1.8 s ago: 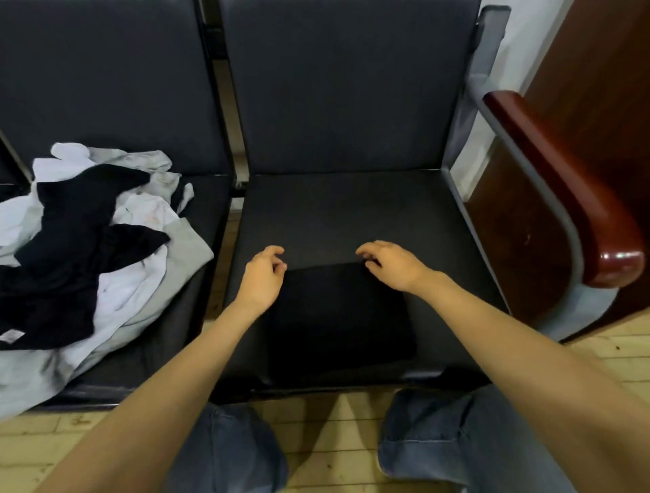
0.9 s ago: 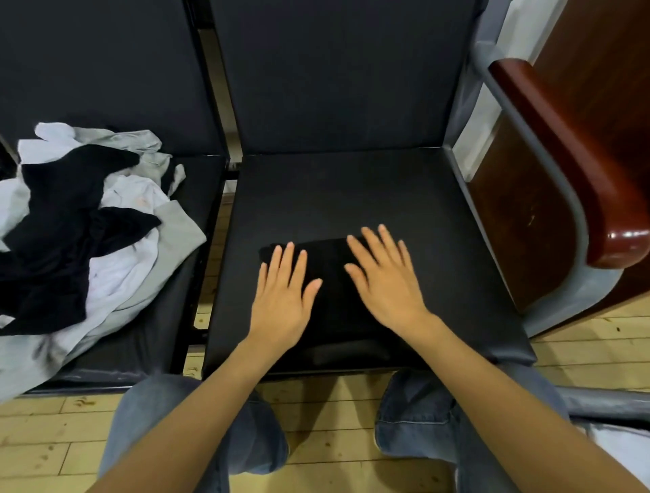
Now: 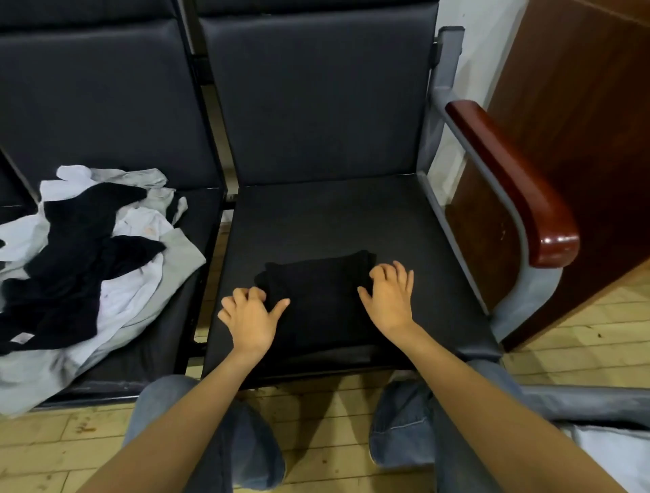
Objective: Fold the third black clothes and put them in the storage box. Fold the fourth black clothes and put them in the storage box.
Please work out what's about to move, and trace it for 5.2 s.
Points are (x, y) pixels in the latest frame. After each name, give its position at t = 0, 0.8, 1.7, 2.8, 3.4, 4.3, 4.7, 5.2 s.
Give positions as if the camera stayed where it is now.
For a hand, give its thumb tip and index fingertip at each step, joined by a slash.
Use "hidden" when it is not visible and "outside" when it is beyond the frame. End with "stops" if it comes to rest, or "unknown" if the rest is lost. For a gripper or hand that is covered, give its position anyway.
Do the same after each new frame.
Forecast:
black garment: (320, 303) (648, 339) outside outside hidden hidden hidden hidden
black tank top with white label: (76, 262) (76, 262) (76, 262) (76, 262) (76, 262) (45, 267) (35, 267) (36, 266)
left hand: (285, 299)/(262, 297) (469, 291)/(502, 257) (642, 445)/outside (581, 386)/(606, 362) (227, 296)/(228, 273) (53, 308)/(35, 313) (50, 297)/(53, 298) (65, 292)/(20, 267)
right hand: (360, 286)/(370, 273) (626, 309)/(607, 285) outside (639, 421)/(649, 404) (296, 265)/(286, 236) (101, 272)/(85, 246) (92, 261)/(75, 245) (76, 246)/(78, 244)

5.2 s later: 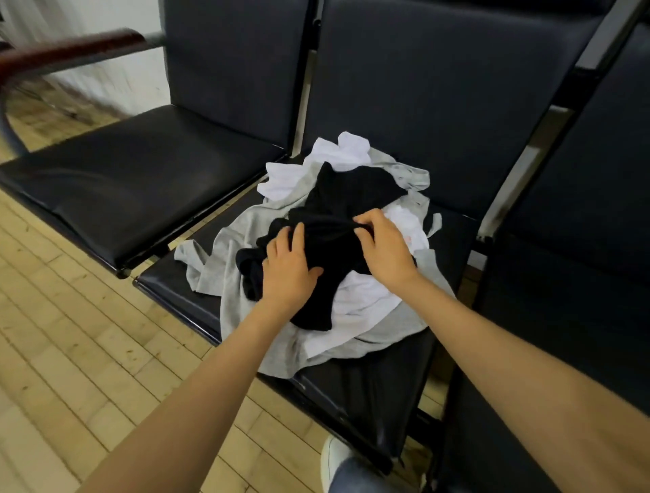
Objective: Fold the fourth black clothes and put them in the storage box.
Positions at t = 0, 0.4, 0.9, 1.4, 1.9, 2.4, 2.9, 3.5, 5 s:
black tank top with white label: (325, 234) (410, 290) outside outside outside outside outside outside outside
left hand: (320, 265)/(300, 221) (383, 277)/(378, 268) outside (643, 434)/(610, 380) outside (582, 398)/(548, 360) outside/(643, 409) outside/(637, 441) outside
right hand: (358, 228)/(358, 227) (491, 282)/(488, 283) outside outside outside (638, 483)/outside outside outside outside

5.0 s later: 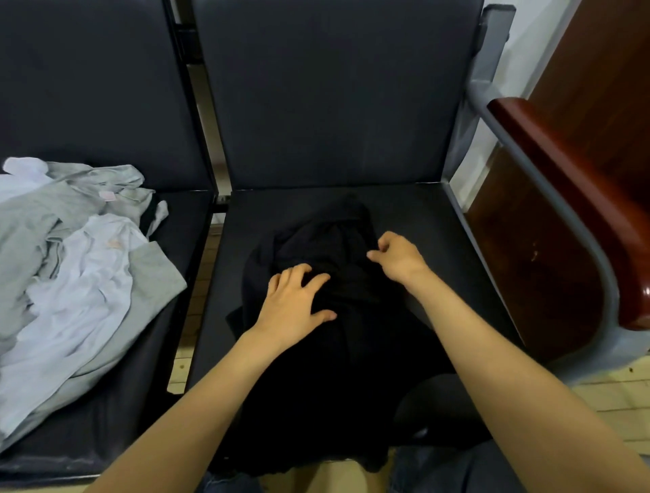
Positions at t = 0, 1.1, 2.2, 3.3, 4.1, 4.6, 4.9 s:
black tank top with white label: (330, 335) (352, 328) (342, 315) (325, 299) (338, 284) (337, 293) (341, 306)
left hand: (336, 307)/(328, 263) (329, 233)/(332, 214) (287, 217)/(290, 206) (290, 246)/(288, 236) (295, 277)/(298, 255) (313, 394)/(300, 325) (305, 449)/(299, 399)
right hand: (368, 252)/(374, 255) (392, 263)/(407, 257) (385, 242)/(405, 232) (369, 222)/(381, 201) (359, 268)/(365, 246) (359, 360)/(365, 316) (402, 445)/(396, 392)

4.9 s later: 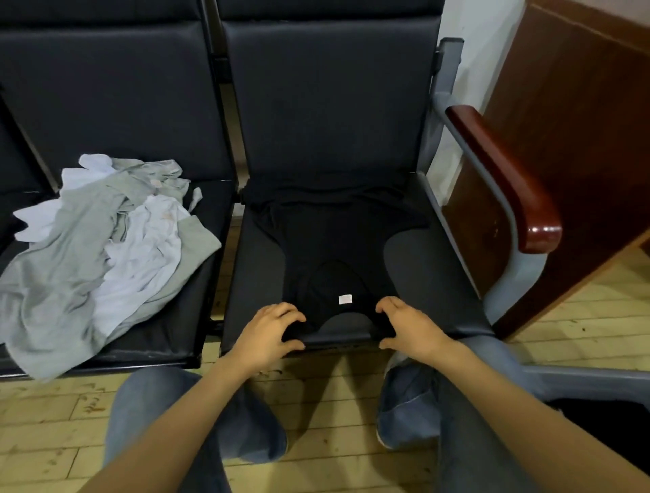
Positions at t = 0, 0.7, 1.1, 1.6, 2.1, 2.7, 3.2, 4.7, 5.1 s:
black tank top with white label: (335, 249) (347, 291) (357, 323) (347, 250) (335, 260) (339, 247) stops
left hand: (311, 342)/(306, 316) (271, 289)/(278, 288) (262, 272)/(275, 277) (263, 160)/(268, 160) (269, 191)/(270, 192) (305, 266)/(289, 244) (277, 280)/(257, 275) (227, 250)/(227, 238) (219, 296)/(224, 279)
right hand: (377, 341)/(375, 310) (433, 287)/(430, 280) (469, 264)/(463, 255) (387, 150)/(376, 144) (350, 184)/(346, 180) (354, 259)/(362, 237) (316, 264)/(319, 242) (315, 268)/(318, 247) (314, 270)/(318, 247)

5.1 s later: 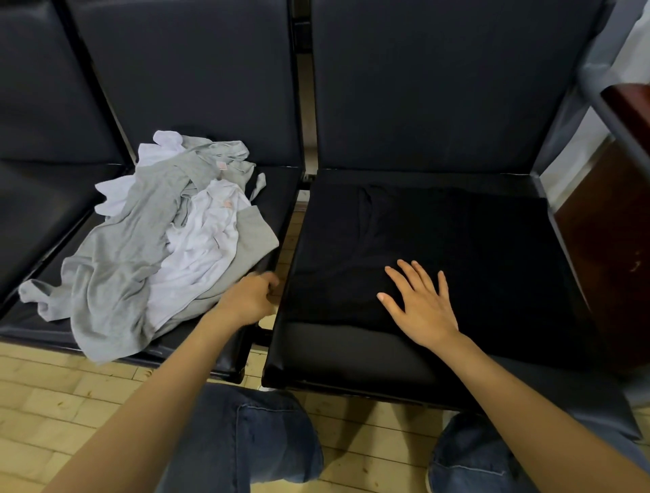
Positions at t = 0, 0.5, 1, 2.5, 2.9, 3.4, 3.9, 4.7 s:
black tank top with white label: (421, 266) (421, 266) (418, 265) (416, 271) (420, 272) (418, 273) (412, 270) (387, 253)
left hand: (269, 304)/(277, 284) (348, 294)/(345, 274) (449, 311)/(445, 280) (474, 342)/(471, 311) (468, 341)/(473, 312) (374, 301)/(367, 271) (325, 283)/(293, 255) (294, 270)/(280, 273)
right hand: (381, 292)/(389, 263) (413, 289)/(415, 267) (524, 320)/(542, 317) (506, 350)/(514, 328) (520, 345)/(527, 320) (439, 289)/(442, 259) (405, 301)/(411, 268) (317, 191)/(325, 185)

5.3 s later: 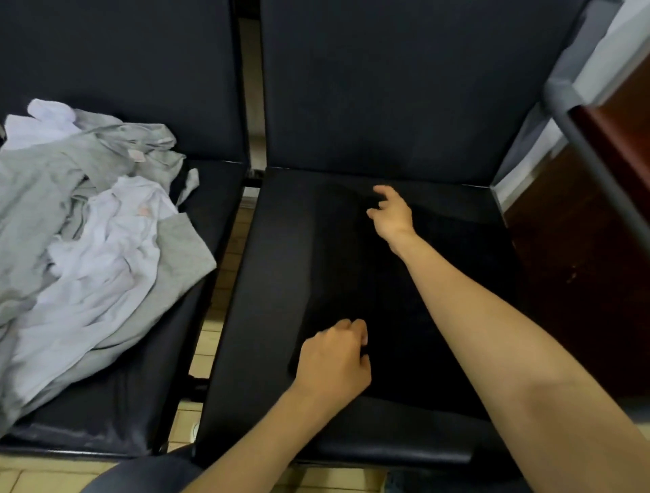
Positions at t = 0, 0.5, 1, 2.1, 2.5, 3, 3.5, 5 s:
black tank top with white label: (401, 300) (405, 305) (412, 309) (391, 297) (380, 300) (380, 300) (385, 308) (385, 344)
left hand: (368, 343)/(367, 331) (378, 332)/(360, 325) (383, 361)/(360, 304) (432, 383)/(416, 386) (412, 375)/(403, 342) (407, 381)/(392, 339) (316, 402)/(320, 386) (329, 448)/(336, 420)
right hand: (371, 210)/(374, 188) (380, 223)/(381, 209) (409, 275)/(413, 247) (439, 206)/(433, 205) (415, 240)/(408, 229) (397, 297)/(400, 261) (438, 435)/(424, 404) (427, 459)/(416, 407)

